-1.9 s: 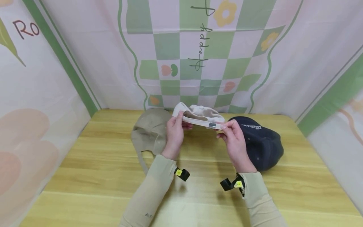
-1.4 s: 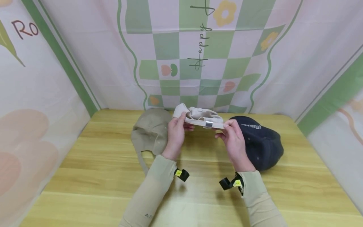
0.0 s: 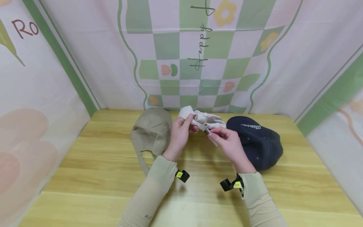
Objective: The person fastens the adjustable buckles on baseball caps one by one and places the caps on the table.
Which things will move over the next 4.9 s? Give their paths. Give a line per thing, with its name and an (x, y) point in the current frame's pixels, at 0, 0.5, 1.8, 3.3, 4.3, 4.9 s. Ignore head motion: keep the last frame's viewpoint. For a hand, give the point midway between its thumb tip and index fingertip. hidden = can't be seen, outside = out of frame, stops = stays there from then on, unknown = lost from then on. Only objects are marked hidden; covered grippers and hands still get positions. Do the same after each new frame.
right hand: (216, 133) (223, 128) (227, 128) (220, 131) (222, 133) (216, 134)

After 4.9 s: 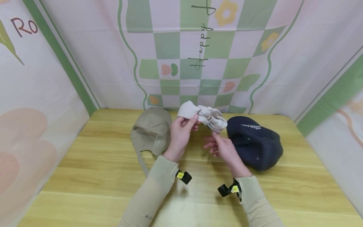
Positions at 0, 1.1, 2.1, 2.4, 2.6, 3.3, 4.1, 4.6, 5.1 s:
white baseball cap: (203, 115) (204, 114) (204, 115) (204, 114) (205, 115) (205, 116) (207, 123) stops
left hand: (205, 117) (207, 119) (206, 120) (207, 119) (204, 117) (194, 111) (193, 114) stops
right hand: (216, 134) (223, 121) (222, 122) (222, 122) (223, 123) (229, 122) (234, 117) stops

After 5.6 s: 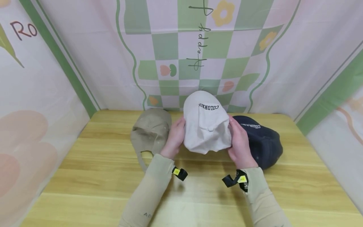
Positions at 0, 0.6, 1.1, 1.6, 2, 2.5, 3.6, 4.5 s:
white baseball cap: (206, 124) (208, 128) (209, 129) (210, 133) (212, 136) stops
left hand: (193, 117) (197, 120) (196, 120) (197, 125) (201, 128) (203, 128) (202, 126) (201, 125)
right hand: (234, 115) (234, 119) (237, 121) (237, 125) stops

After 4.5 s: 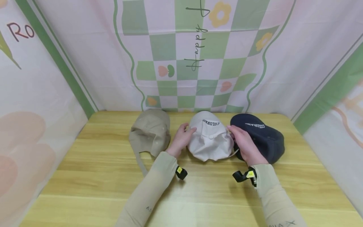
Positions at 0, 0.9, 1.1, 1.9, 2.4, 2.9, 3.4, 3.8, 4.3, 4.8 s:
left hand: (199, 125) (197, 111) (195, 108) (180, 98) (168, 95) (154, 97) (144, 99) (141, 108) (138, 117) (137, 119)
right hand: (235, 126) (236, 115) (234, 113) (224, 105) (213, 108) (205, 113) (195, 117) (189, 123) (183, 129) (178, 130)

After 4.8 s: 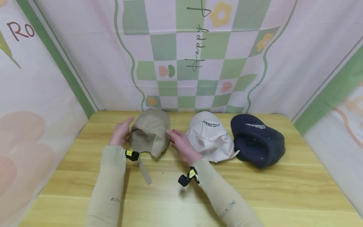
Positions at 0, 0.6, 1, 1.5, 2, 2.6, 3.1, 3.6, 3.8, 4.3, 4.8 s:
khaki baseball cap: (150, 132) (151, 132) (152, 132) (154, 131) (155, 130) (159, 125) (164, 118) (165, 118) (167, 117) (169, 114) (169, 114)
left hand: (137, 119) (140, 123) (142, 124) (145, 122) (144, 118) (148, 112) (156, 114) (155, 114) (154, 114) (157, 117) (157, 115)
right hand: (178, 130) (179, 131) (178, 130) (181, 129) (179, 126) (177, 127) (181, 127) (186, 127) (189, 127) (190, 125) (189, 124)

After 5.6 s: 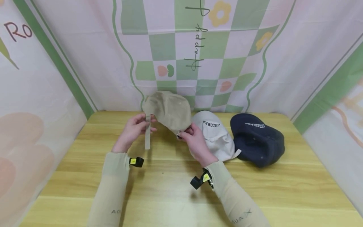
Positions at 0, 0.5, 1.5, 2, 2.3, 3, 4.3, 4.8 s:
left hand: (159, 119) (159, 116) (162, 117) (165, 122) (166, 127) (165, 123) (172, 127) (171, 127)

